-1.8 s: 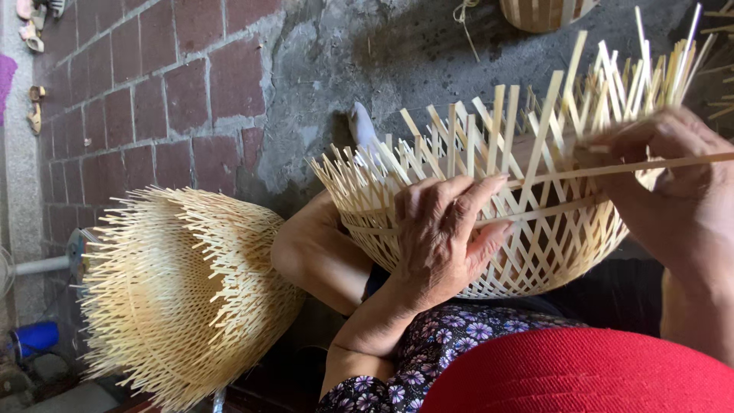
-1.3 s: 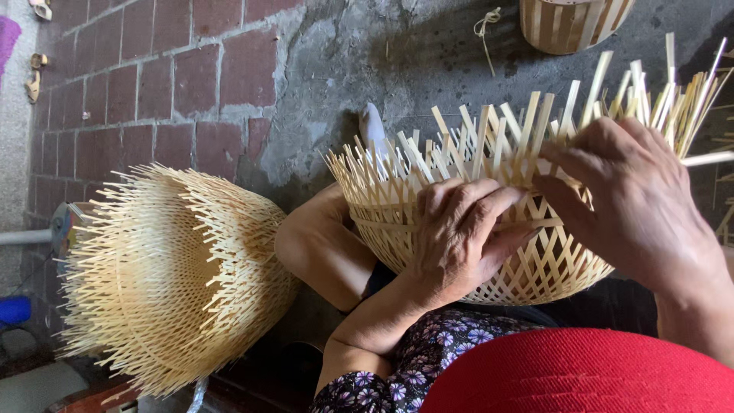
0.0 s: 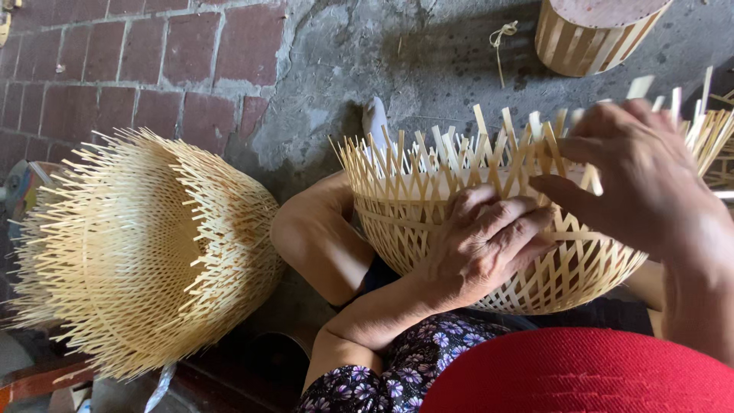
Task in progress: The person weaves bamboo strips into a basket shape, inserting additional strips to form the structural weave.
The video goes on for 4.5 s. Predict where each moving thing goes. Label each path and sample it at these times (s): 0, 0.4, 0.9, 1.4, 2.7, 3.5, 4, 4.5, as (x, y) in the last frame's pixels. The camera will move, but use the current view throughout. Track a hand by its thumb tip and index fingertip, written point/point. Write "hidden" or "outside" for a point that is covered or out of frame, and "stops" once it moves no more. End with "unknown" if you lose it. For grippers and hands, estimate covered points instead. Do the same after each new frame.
unfinished open-weave bamboo basket: (528, 212) (524, 211) (520, 212) (512, 210) (553, 211) (558, 183) (532, 183) (536, 186)
long thin bamboo strip: hidden hidden hidden (602, 198) (632, 202) (635, 122) (567, 142) (566, 163)
left hand: (552, 252)/(548, 214) (544, 246)/(542, 227) (529, 255)/(546, 231) (530, 247)/(529, 226) (558, 246)/(556, 195) (500, 176)/(481, 123) (444, 192)/(427, 141) (426, 200)/(402, 163)
right hand: (546, 188)/(560, 164) (549, 192)/(572, 131) (536, 186)/(543, 159) (586, 205)/(626, 151) (646, 197)/(658, 207) (630, 178)/(609, 171) (565, 180)/(544, 177) (583, 190)/(561, 188)

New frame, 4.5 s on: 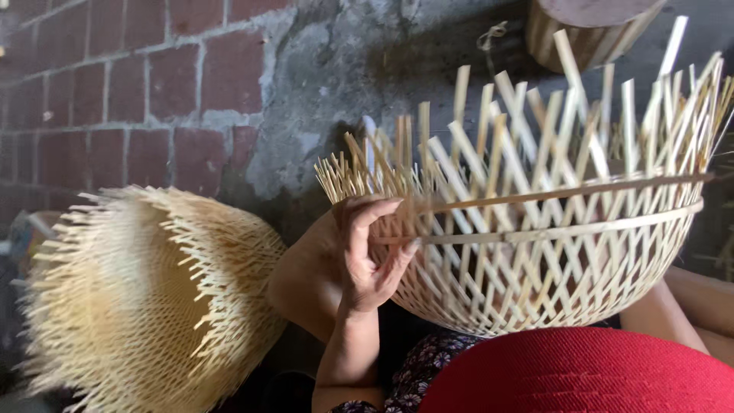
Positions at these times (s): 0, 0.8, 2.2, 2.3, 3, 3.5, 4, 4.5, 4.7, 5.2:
unfinished open-weave bamboo basket: (533, 218) (513, 229) (499, 220) (499, 220) (505, 215) (496, 219) (498, 220) (491, 221) (488, 219) (498, 220)
long thin bamboo strip: (562, 193) (555, 190) (556, 190) (556, 198) (582, 243) (560, 194) (564, 198) (556, 241) (556, 202) (549, 191)
left hand: (421, 238)/(393, 202) (454, 229)/(426, 189) (484, 221)/(461, 180) (481, 219)/(458, 184) (493, 212)/(472, 192) (493, 208)/(472, 175) (501, 215)/(476, 163) (503, 216)/(478, 167) (496, 215)/(463, 167) (498, 221)/(446, 167)
right hand: (583, 197)/(560, 195) outside/(721, 165) (506, 199)/(514, 164) (497, 196)/(513, 169) (558, 179)/(549, 173) (523, 187)/(521, 172) (555, 194)/(540, 170) (492, 195)/(493, 179) (528, 200)/(530, 181) (564, 194)/(576, 187)

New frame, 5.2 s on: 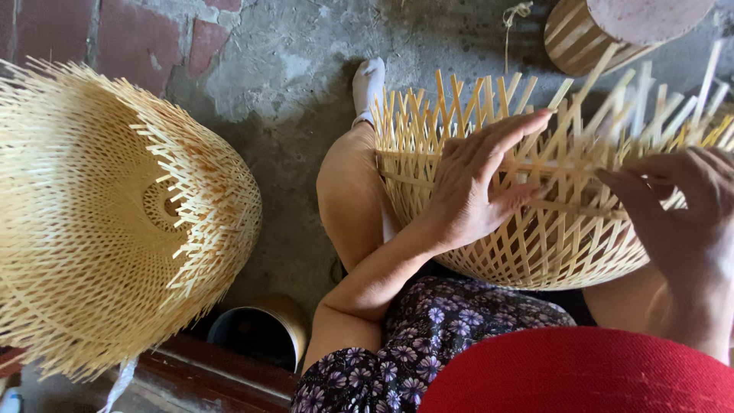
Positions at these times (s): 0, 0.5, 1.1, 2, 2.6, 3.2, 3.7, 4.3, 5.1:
long thin bamboo strip: (591, 172) (628, 183) (652, 187) (596, 178) (590, 176) (598, 175) (564, 170) stops
left hand: (541, 194)/(529, 123) (537, 189)/(537, 142) (540, 189)/(539, 168) (541, 221)/(536, 152) (537, 214)/(526, 160) (535, 213)/(540, 157) (538, 213)/(547, 176) (537, 212)/(545, 178) (531, 216)/(541, 178)
right hand: (607, 177)/(622, 173) (652, 209)/(658, 210) (576, 170)/(590, 151) (616, 185)/(632, 198) (627, 185)/(642, 194) (624, 178)/(642, 188) (575, 156)/(588, 132) (565, 146)/(593, 120) (550, 150)/(571, 127)

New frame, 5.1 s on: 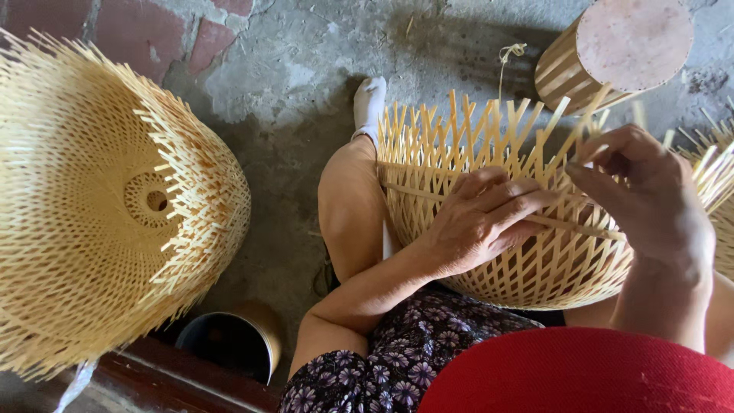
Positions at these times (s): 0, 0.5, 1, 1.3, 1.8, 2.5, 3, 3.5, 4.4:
unfinished open-weave bamboo basket: (545, 212) (538, 214) (551, 216) (556, 217) (573, 220) (581, 222) (558, 219) (564, 220) (585, 219)
long thin bamboo strip: (570, 197) (560, 199) (598, 210) (621, 215) (644, 224) (652, 236) (627, 212) (623, 212) (645, 206)
left hand: (536, 235)/(551, 198) (539, 240)/(549, 203) (541, 234)/(544, 195) (564, 235)/(577, 194) (584, 230)/(591, 200) (582, 230)/(593, 204) (577, 234)/(586, 203) (576, 230)/(585, 200) (571, 209)/(615, 205)
right hand: (560, 173)/(580, 153) (546, 176)/(554, 157) (626, 214)/(641, 217) (625, 224)/(636, 207) (619, 222)/(637, 203) (636, 215)/(670, 190) (613, 233)/(634, 221) (627, 211)/(633, 211) (612, 272)/(630, 229)

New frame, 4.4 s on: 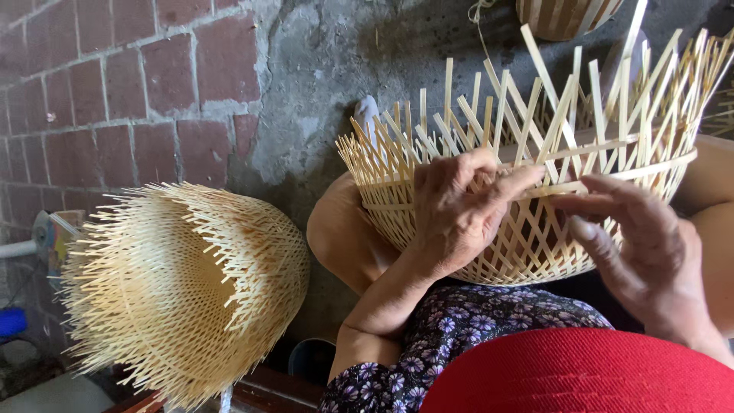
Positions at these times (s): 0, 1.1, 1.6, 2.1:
long thin bamboo strip: (579, 150) (579, 163) (568, 163) (568, 158)
left hand: (512, 176)/(533, 166) (527, 187)/(515, 149) (539, 179)/(524, 147) (535, 181)/(529, 146)
right hand: (571, 230)/(581, 178) (590, 168)/(606, 149) (564, 179)/(579, 165) (569, 174)/(566, 157)

